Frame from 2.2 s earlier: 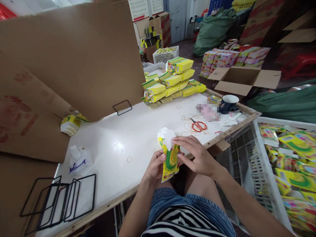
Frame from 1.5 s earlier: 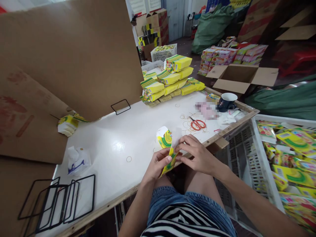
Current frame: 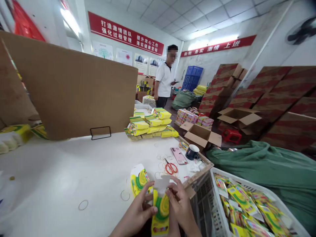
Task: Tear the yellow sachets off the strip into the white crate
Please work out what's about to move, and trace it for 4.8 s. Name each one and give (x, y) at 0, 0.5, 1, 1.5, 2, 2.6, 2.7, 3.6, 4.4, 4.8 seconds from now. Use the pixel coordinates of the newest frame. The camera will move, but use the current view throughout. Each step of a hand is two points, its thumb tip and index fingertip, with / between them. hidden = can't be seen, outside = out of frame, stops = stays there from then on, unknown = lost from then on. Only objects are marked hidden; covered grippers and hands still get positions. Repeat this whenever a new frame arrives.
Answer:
yellow crayon carton: (160, 209) (156, 208) (156, 206) (160, 209) (223, 189) hidden hidden hidden hidden hidden
yellow crayon carton: (140, 180) (140, 180) (140, 180) (140, 180) (140, 180) (140, 180) (140, 180) (145, 181) (140, 203) (142, 197)
left hand: (157, 208)/(155, 183) (155, 211)/(158, 190) (158, 209)/(157, 188) (162, 208)/(161, 187) (146, 195)/(149, 182) (145, 200)/(147, 182) (146, 202)/(147, 181) (136, 186)/(137, 175) (139, 194)/(148, 191) (143, 191)/(150, 187)
right hand: (167, 190)/(164, 180) (159, 200)/(158, 191) (161, 200)/(159, 188) (165, 195)/(161, 191) (216, 185)/(215, 179) (161, 174)/(161, 175) (155, 181)/(155, 179) (153, 187)/(155, 186) (150, 195)/(147, 188) (151, 195)/(147, 187)

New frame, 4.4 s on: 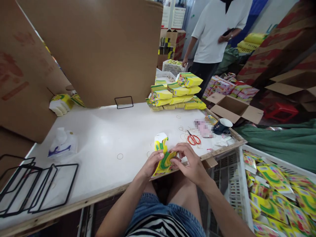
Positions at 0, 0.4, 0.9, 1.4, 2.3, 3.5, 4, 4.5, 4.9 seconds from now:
yellow crayon carton: (165, 162) (166, 158) (174, 154) (179, 170) (182, 163) hidden hidden hidden hidden
yellow crayon carton: (160, 142) (160, 142) (160, 142) (160, 142) (160, 142) (160, 142) (171, 144) (171, 152) (173, 153)
left hand: (164, 156)/(172, 154) (169, 154)/(174, 151) (171, 153)/(166, 141) (176, 165)/(172, 156) (180, 162)/(181, 151) (173, 161)/(172, 147) (166, 154)/(163, 143) (169, 154)/(174, 148) (171, 152)/(172, 151)
right hand: (174, 158)/(172, 152) (175, 158)/(172, 151) (179, 152)/(179, 150) (184, 157)/(182, 161) (184, 159)/(182, 152) (189, 154)/(188, 151) (176, 150)/(177, 150) unknown

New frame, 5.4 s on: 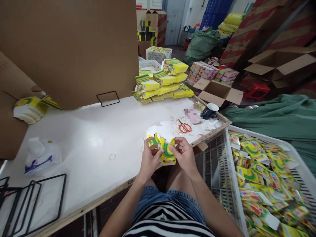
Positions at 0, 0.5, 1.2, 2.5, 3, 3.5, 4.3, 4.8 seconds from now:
yellow crayon carton: (167, 149) (172, 156) (179, 153) (173, 153) (170, 153) (176, 155) hidden hidden
yellow crayon carton: (153, 138) (153, 138) (153, 138) (153, 138) (153, 138) (153, 138) (156, 139) (160, 143)
left hand: (165, 149)/(157, 140) (168, 155)/(166, 144) (172, 153)/(169, 142) (169, 153)/(165, 140) (168, 153)/(167, 140) (173, 154)/(171, 141) (164, 155)/(162, 139) (152, 142)/(150, 136)
right hand: (170, 146)/(172, 142) (175, 146)/(172, 144) (179, 144)/(175, 143) (181, 140)/(174, 139) (171, 149)/(169, 140) (176, 145)/(172, 143) (165, 144)/(164, 142) (168, 142)/(169, 142)

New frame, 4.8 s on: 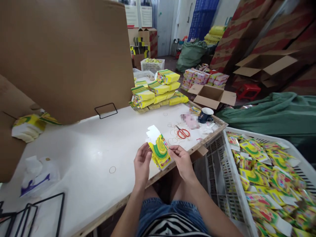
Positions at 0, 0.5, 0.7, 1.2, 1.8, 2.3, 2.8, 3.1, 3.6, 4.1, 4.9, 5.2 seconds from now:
yellow crayon carton: (159, 151) (160, 160) (161, 167) (166, 153) (169, 163) (173, 165) (172, 161) (172, 160) (194, 162) hidden hidden hidden
yellow crayon carton: hidden (155, 144) (155, 144) (155, 144) (155, 144) (155, 144) (155, 144) (155, 144) (155, 144) (160, 143) (170, 143) (181, 162)
left hand: (151, 151)/(149, 144) (155, 155)/(162, 152) (157, 154)/(162, 151) (165, 155)/(161, 150) (165, 162)/(162, 149) (168, 164)/(160, 147) (168, 160)/(166, 150) (169, 159)/(167, 149) (178, 161)/(176, 149) (162, 158)/(159, 146) (162, 150)/(153, 138) (171, 163)/(172, 158)
right hand: (168, 149)/(168, 148) (167, 155)/(163, 148) (164, 155)/(160, 142) (168, 150)/(168, 151) (173, 156)/(169, 149) (174, 151)/(170, 144) (173, 157)/(169, 148) (172, 156)/(170, 147) (202, 152)/(200, 151) (165, 149)/(164, 145) (170, 141)/(171, 139) (176, 154)/(174, 152)

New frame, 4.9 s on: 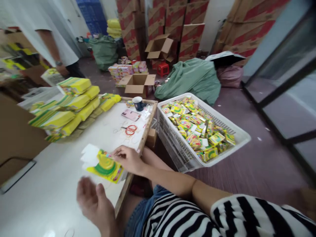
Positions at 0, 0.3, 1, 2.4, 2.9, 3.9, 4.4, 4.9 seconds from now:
yellow crayon carton: (105, 167) (117, 181) (115, 179) (121, 181) (123, 179) (124, 176) (147, 137) hidden
left hand: (105, 178)/(90, 173) (112, 188)/(118, 177) (115, 178)/(115, 178) (124, 183)/(117, 172) (123, 183)/(116, 170) (122, 179)/(114, 168) (126, 175)/(118, 163) (118, 178)/(120, 171)
right hand: (111, 160)/(111, 158) (116, 173)/(117, 170) (120, 176)/(124, 175) (120, 170)/(118, 172) (124, 173)/(118, 168) (124, 166)/(119, 163) (151, 136)/(151, 135) (115, 166)/(117, 166)

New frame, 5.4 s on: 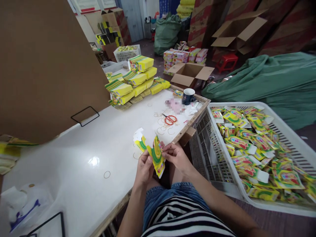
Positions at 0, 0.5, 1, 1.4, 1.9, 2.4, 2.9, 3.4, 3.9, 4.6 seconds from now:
yellow crayon carton: (157, 157) (158, 164) (161, 151) (167, 161) (166, 159) (164, 154) (201, 142) hidden hidden hidden
yellow crayon carton: (140, 140) (140, 140) (140, 140) (140, 140) (140, 140) (140, 140) (140, 140) (144, 141) (147, 144) (152, 158)
left hand: (151, 154)/(158, 145) (153, 153)/(156, 147) (158, 151)/(153, 144) (162, 159)/(157, 146) (162, 157)/(157, 145) (162, 154)/(157, 144) (164, 153)/(158, 141) (155, 157)/(151, 145) (148, 154)/(142, 144) (144, 155)/(153, 149)
right hand: (161, 153)/(163, 152) (161, 151)/(158, 138) (162, 147)/(164, 148) (167, 148)/(164, 147) (167, 144)/(162, 144) (165, 148)/(161, 140) (198, 134)/(194, 130) (155, 144)/(152, 140) (155, 142)/(155, 141) (158, 147)/(156, 140)

